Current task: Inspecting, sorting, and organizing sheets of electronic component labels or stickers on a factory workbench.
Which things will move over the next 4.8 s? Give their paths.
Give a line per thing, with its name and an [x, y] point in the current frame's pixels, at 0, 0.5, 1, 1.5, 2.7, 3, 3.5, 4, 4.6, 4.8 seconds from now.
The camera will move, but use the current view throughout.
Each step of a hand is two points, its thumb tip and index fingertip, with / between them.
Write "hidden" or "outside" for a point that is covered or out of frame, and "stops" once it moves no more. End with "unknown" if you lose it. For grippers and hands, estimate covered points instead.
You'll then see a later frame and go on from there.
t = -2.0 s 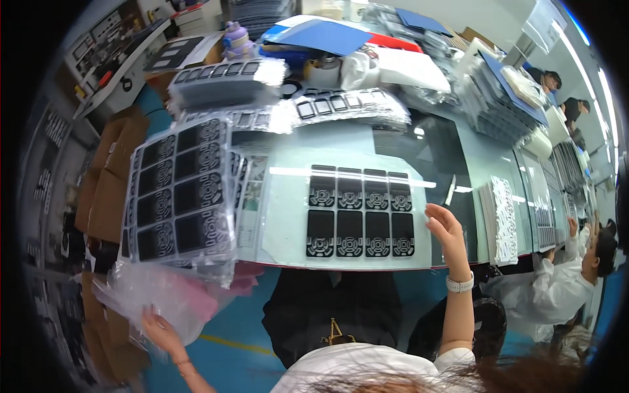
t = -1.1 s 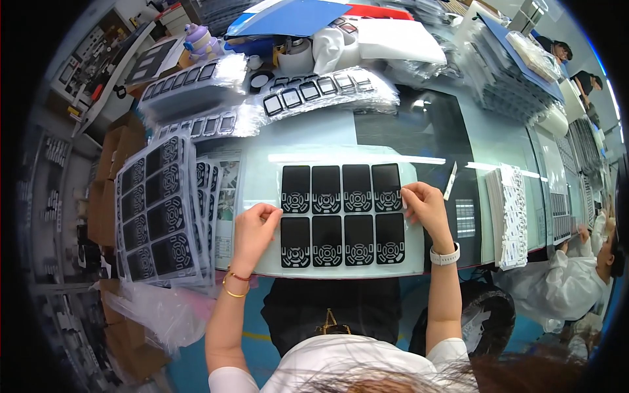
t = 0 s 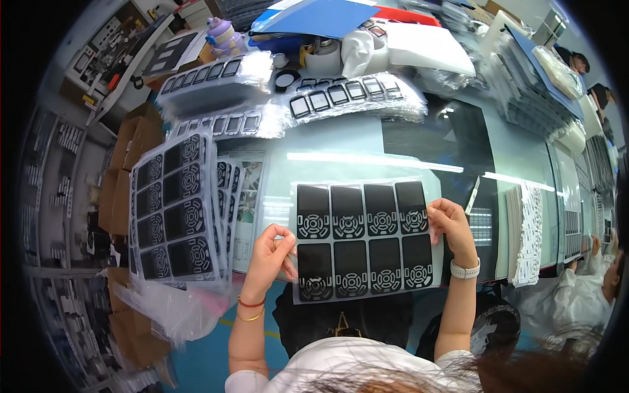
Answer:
clear sheet of eight black printed panels: [365, 240] [362, 239] [361, 230] [361, 225] [352, 222] [363, 225] [362, 232] stops
white 3M adhesive sticker strip: [531, 234] [531, 234] [531, 234] [531, 234] [530, 227] [562, 218] [358, 284] [374, 267] [364, 264] [362, 268]
left hand: [292, 237]/[291, 240] [287, 234]/[286, 238] [289, 218]/[289, 222] [291, 212]/[290, 217] [283, 209]/[284, 214] [292, 211]/[291, 208] [281, 253]/[323, 251] [326, 303]/[342, 270] [330, 283]/[334, 268] [326, 284]/[330, 271]
right hand: [430, 207]/[427, 213] [427, 209]/[426, 216] [426, 206]/[424, 214] [424, 205]/[421, 209] [528, 236]/[527, 235] [564, 267]/[569, 256] [390, 306]/[381, 302] [401, 294]/[394, 288] [407, 293]/[425, 271] [441, 267]/[450, 245]

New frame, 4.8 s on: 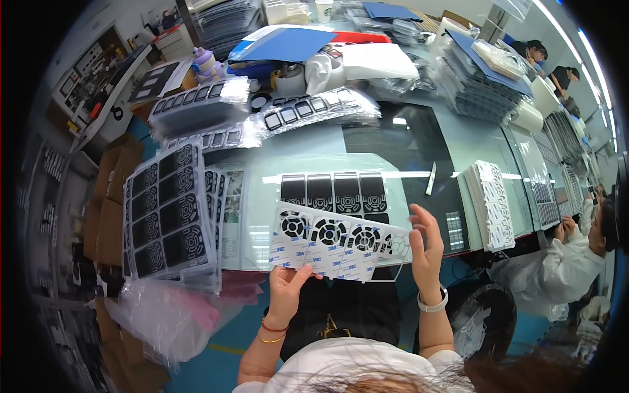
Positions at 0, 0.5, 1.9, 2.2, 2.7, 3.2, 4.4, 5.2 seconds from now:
white 3M adhesive sticker strip: [337, 244] [355, 281] [338, 291] [337, 292] [341, 289] [341, 287] [338, 276] [342, 262]
left hand: [308, 266]/[310, 253] [284, 295]/[265, 246] [342, 287]/[337, 265] [336, 285]/[334, 269] [336, 286]/[335, 270] [337, 285]/[336, 270] [335, 282]/[335, 260] [326, 281]/[328, 279]
right hand: [408, 232]/[413, 214] [401, 264]/[402, 264] [363, 276]/[355, 267] [375, 265]/[379, 234] [369, 277]/[374, 260] [373, 268]/[378, 261] [370, 270]/[375, 263] [370, 288]/[381, 281]

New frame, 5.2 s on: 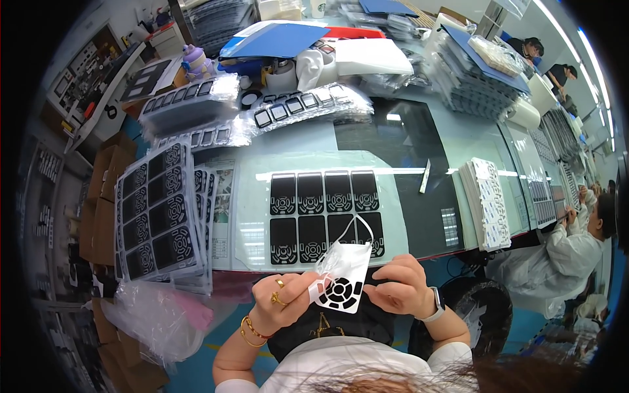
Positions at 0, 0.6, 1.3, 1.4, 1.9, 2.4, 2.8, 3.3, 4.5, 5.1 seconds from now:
white 3M adhesive sticker strip: [332, 263] [339, 261] [336, 311] [343, 314] [353, 316] [379, 316] [359, 308] [360, 322] [360, 297] [359, 296]
white die-cut 3M sticker: [343, 281] [346, 282] [397, 229] [392, 228] [387, 233] [390, 261] [371, 273] [377, 288] [373, 235] [372, 235]
left hand: [316, 283]/[317, 281] [320, 284]/[322, 269] [335, 307]/[332, 292] [348, 316]/[342, 301] [356, 283]/[353, 273] [376, 272]/[371, 265] [363, 275]/[361, 267] [362, 295]/[367, 280] [358, 281]/[360, 263] [358, 280]/[360, 263]
right hand: [362, 290]/[372, 283] [363, 278]/[364, 271] [396, 247]/[401, 237] [393, 242]/[394, 220] [389, 250]/[401, 204] [387, 273]/[411, 216] [384, 278]/[369, 257] [388, 296]/[387, 290] [377, 226]/[379, 201] [375, 228]/[378, 201]

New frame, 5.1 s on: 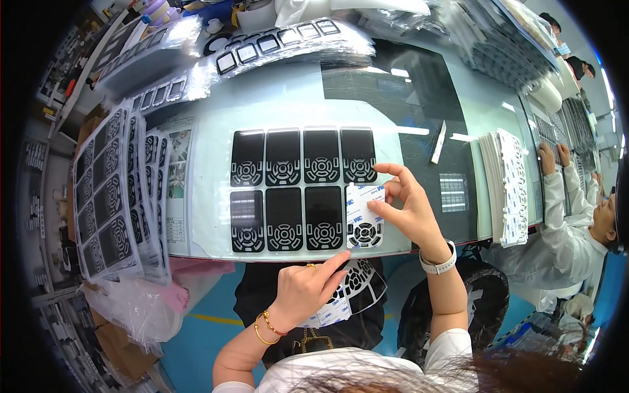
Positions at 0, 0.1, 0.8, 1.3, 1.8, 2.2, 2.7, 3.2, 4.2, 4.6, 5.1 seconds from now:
white 3M adhesive sticker strip: [344, 295] [344, 295] [345, 291] [347, 291] [355, 292] [353, 290] [350, 297] [352, 298] [344, 299] [329, 312] [314, 319]
white die-cut 3M sticker: [366, 215] [365, 216] [364, 216] [363, 215] [362, 217] [363, 217] [363, 215] [361, 217] [364, 219] [366, 201] [293, 184]
left hand: [344, 273]/[347, 252] [343, 273]/[348, 252] [342, 271]/[349, 247] [342, 269]/[349, 247] [355, 272]/[367, 247] [352, 271]/[352, 236] [355, 267]/[346, 224] [352, 268]/[350, 226] [356, 273]/[354, 232] [336, 285]/[335, 259] [317, 291]/[314, 268]
right hand: [369, 206]/[376, 169] [370, 206]/[376, 170] [370, 206]/[376, 169] [369, 206]/[375, 169] [369, 207]/[375, 170] [369, 208]/[377, 171] [376, 203]/[385, 166] [374, 226]/[358, 205] [385, 265]/[379, 246] [249, 241]/[235, 237] [237, 240]/[233, 238]

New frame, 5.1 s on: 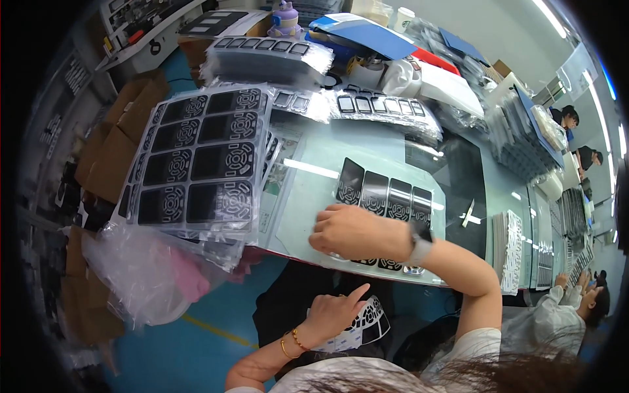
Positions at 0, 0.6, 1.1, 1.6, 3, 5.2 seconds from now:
white 3M adhesive sticker strip: [356, 328] [351, 329] [350, 322] [372, 323] [359, 321] [376, 312]
white die-cut 3M sticker: [377, 216] [317, 181] [352, 184] stops
left hand: [365, 305]/[367, 285] [351, 300]/[346, 282] [346, 288]/[349, 264] [362, 309]/[360, 303] [357, 298]/[356, 296] [374, 344]/[370, 321]
right hand: [328, 244]/[324, 243] [465, 164]/[462, 167] [435, 210]/[439, 199] [387, 291]/[383, 301] [378, 312]/[382, 300] [386, 329]/[396, 326]

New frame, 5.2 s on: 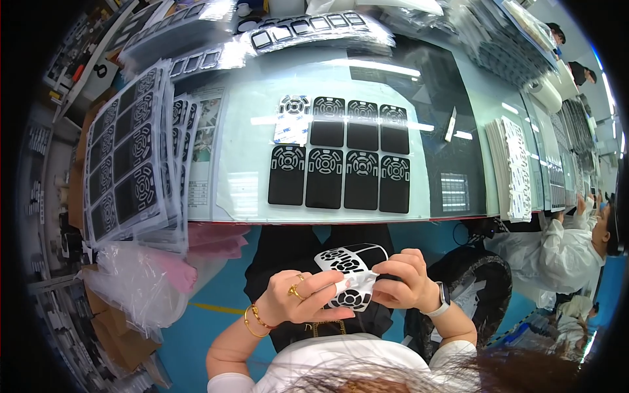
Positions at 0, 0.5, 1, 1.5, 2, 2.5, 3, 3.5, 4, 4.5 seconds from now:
white 3M adhesive sticker strip: [348, 268] [351, 264] [329, 274] [336, 268] [359, 276] [363, 260] [360, 259] [364, 253] [370, 254] [366, 259]
white die-cut 3M sticker: [355, 293] [356, 292] [345, 300] [361, 293] [403, 187] [395, 188] stops
left hand: [353, 308]/[338, 283] [352, 308]/[339, 284] [313, 255]/[325, 250] [330, 245]/[340, 248] [360, 246]/[354, 244] [369, 233]/[375, 219] [366, 233]/[374, 218] [361, 231]/[378, 214] [359, 237]/[383, 215] [372, 233]/[382, 205]
right hand: [369, 286]/[376, 283] [369, 285]/[375, 282] [362, 290]/[362, 285] [372, 283]/[377, 276] [407, 197]/[426, 157] [399, 198]/[418, 163] stops

